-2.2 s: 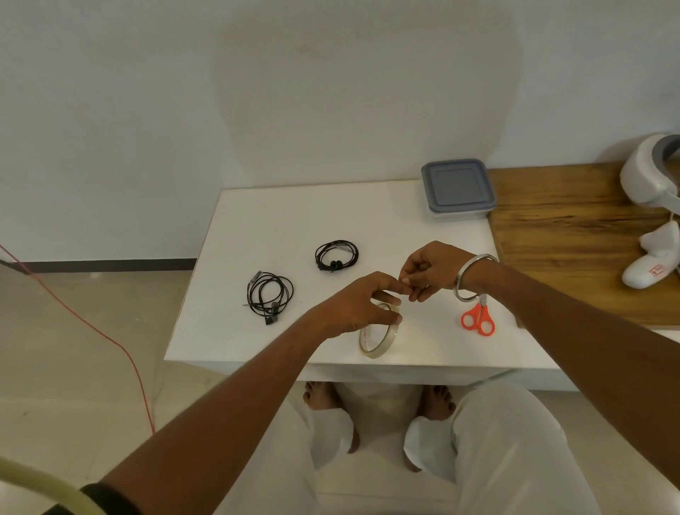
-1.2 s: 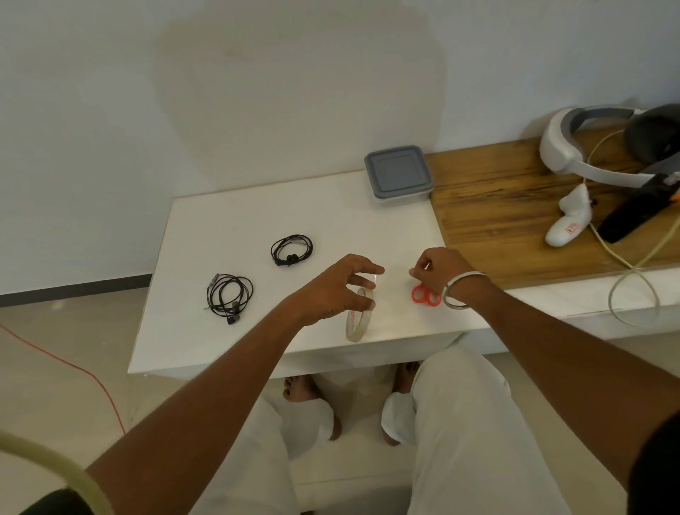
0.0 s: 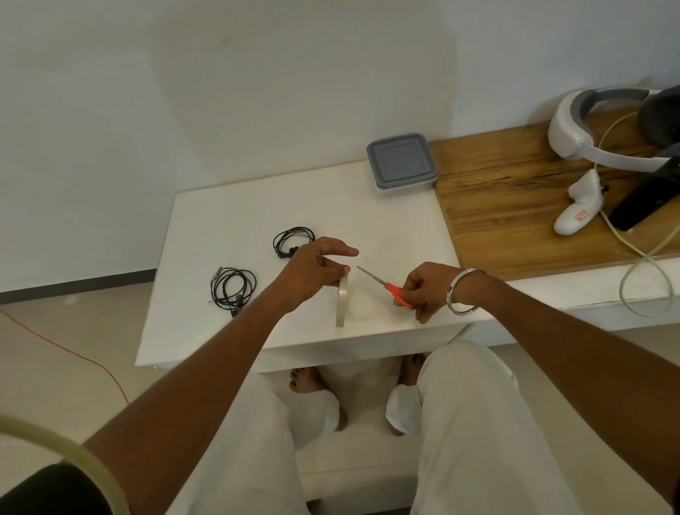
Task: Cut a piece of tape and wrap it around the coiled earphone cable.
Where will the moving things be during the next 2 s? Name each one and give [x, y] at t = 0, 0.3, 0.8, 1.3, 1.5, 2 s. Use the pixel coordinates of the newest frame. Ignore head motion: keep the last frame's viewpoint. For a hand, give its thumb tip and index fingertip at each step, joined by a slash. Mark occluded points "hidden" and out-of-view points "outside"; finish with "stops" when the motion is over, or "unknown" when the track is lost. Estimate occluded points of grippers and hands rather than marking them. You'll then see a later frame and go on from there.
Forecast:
roll of clear tape: [342, 301] [332, 305] [336, 297] [334, 301] [331, 298] [318, 301]
orange-handled scissors: [391, 289] [357, 308] [335, 462] stops
left hand: [346, 272]/[355, 256] [339, 278]/[349, 261] [341, 269]/[348, 252] [336, 269]/[343, 254] [334, 268]/[341, 252] [323, 272]/[333, 256]
right hand: [396, 301]/[401, 304] [380, 306]/[395, 311] [366, 298]/[367, 293] [359, 289]/[359, 288] [355, 289]/[353, 289] [348, 297]/[346, 293]

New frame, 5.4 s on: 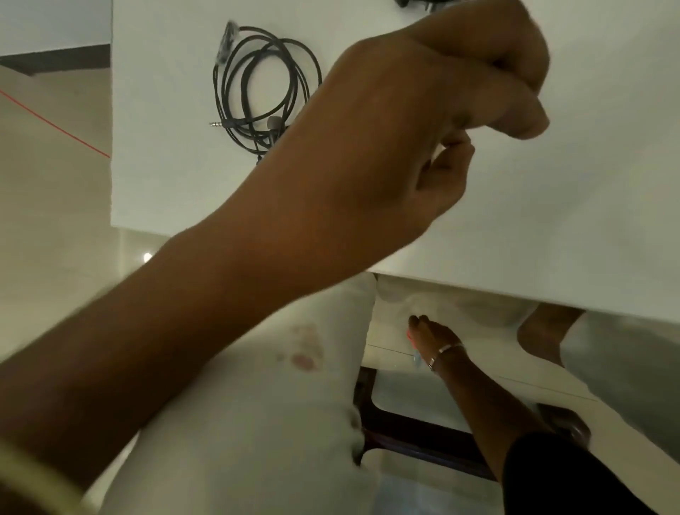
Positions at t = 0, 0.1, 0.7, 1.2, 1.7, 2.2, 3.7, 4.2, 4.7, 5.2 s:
orange-handled scissors: hidden hidden [456, 344] hidden outside hidden hidden outside hidden hidden

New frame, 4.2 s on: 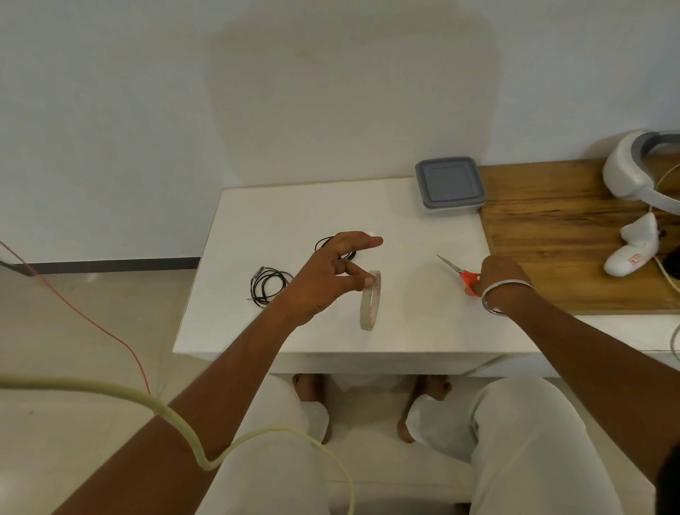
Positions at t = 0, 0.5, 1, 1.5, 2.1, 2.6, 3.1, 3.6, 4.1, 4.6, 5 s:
roll of clear tape: [370, 301] [397, 294] [425, 282] [447, 288] [443, 291] [430, 297] stops
small piece of clear tape: hidden hidden hidden hidden hidden hidden hidden hidden [381, 238] [366, 243] [358, 248]
left hand: [373, 282]/[380, 243] [389, 277]/[395, 236] [404, 266]/[395, 238] [421, 277]/[406, 256] [413, 281]/[413, 254] [411, 278]/[408, 253] [408, 277]/[386, 245] [390, 271]/[375, 240] [379, 264]/[388, 240] [356, 271]/[371, 246] [345, 275]/[363, 253]
right hand: [467, 287]/[488, 287] [407, 263]/[402, 263] [434, 290]/[440, 280] [430, 311]/[437, 290] [432, 282]/[431, 280] [436, 275]/[425, 270] [438, 279]/[427, 274] [438, 283]/[426, 274] [402, 242]/[394, 235] [368, 236]/[364, 242] [359, 242]/[356, 249]

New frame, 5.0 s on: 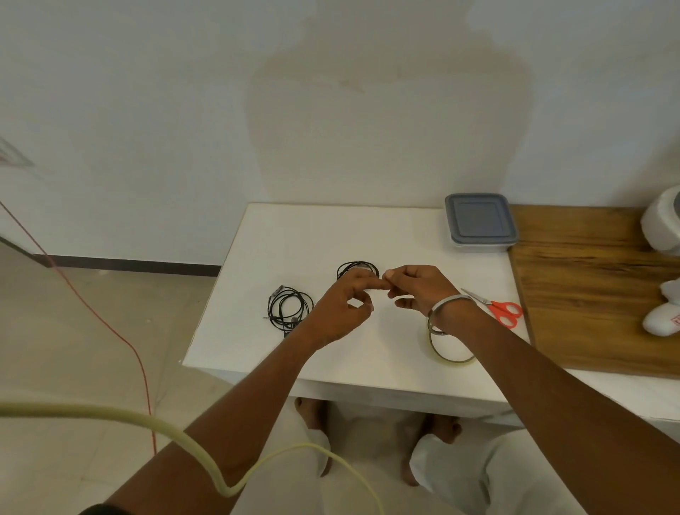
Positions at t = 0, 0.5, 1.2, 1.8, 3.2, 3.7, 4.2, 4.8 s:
coiled black earphones: [357, 273] [357, 273] [358, 271] [381, 320] [375, 312] [370, 308] [369, 312] [378, 316]
small piece of clear tape: [385, 278] [400, 287] [413, 286] [390, 280] [380, 285] [379, 283] [378, 290] [380, 293]
left hand: [368, 305]/[389, 285] [344, 292]/[348, 277] [360, 281]/[362, 276] [382, 298]/[384, 306] [371, 286]/[368, 287] [369, 281]/[364, 281] [371, 284]/[367, 285] [373, 283]/[371, 287]
right hand: [386, 273]/[382, 279] [401, 284]/[399, 289] [414, 284]/[411, 286] [394, 270]/[389, 273] [384, 281]/[382, 286] [386, 278]/[378, 284] [379, 295]/[379, 290] [381, 294]/[388, 288]

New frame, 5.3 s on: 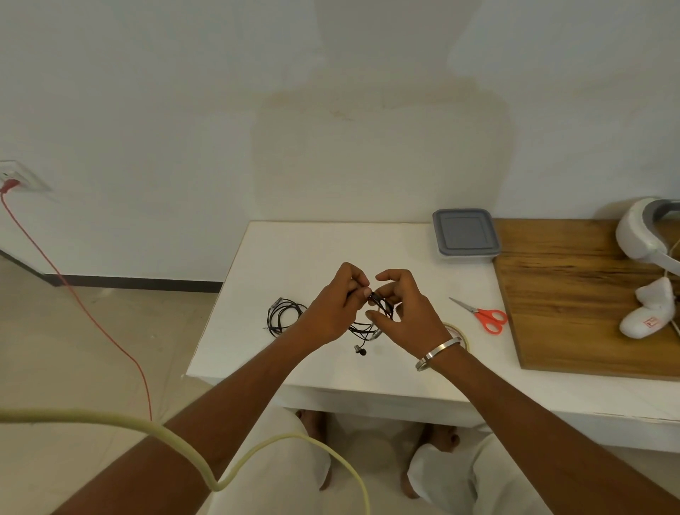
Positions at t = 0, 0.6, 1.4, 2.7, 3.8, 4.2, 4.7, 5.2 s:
coiled black earphones: [369, 319] [368, 315] [366, 315] [368, 314] [381, 304] [379, 304] [363, 298] [379, 302]
left hand: [363, 287]/[364, 286] [361, 287]/[373, 289] [372, 288]/[367, 294] [359, 296]/[363, 294] [342, 309]/[365, 272] [318, 304]/[333, 286] [287, 310]/[266, 300] [322, 312]/[324, 298]
right hand: [368, 313]/[377, 279] [379, 298]/[379, 284] [379, 295]/[373, 288] [377, 292]/[373, 292] [397, 289]/[391, 290] [396, 289]/[390, 289] [372, 298]/[364, 288] [443, 318]/[446, 306]

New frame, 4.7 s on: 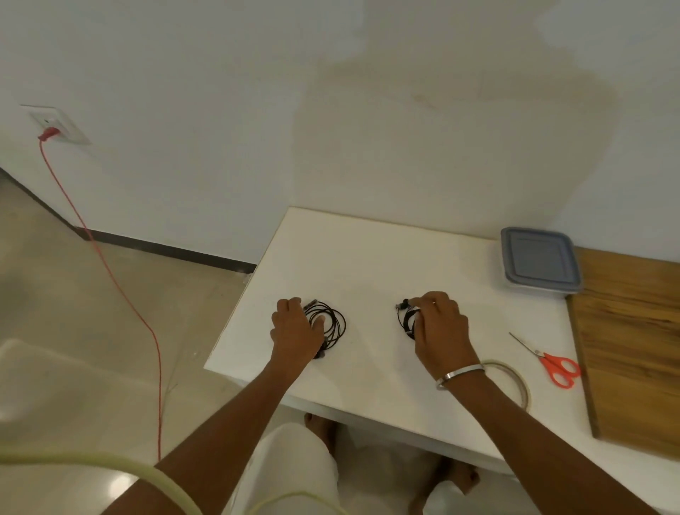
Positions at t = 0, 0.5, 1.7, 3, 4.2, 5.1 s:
roll of clear tape: [499, 388] [499, 388] [470, 392] [454, 357] [436, 379] [439, 388]
coiled black earphones: [412, 320] [430, 328] stops
left hand: [321, 316]/[298, 300] [361, 327]/[365, 311] [451, 361]/[465, 347] [456, 356]/[435, 323] [430, 340]/[423, 315] [441, 357]/[438, 325]
right hand: [421, 321]/[413, 306] [501, 358]/[505, 342] [471, 364]/[471, 357] [448, 355]/[438, 370] [432, 403]/[417, 406] [437, 414]/[423, 403]

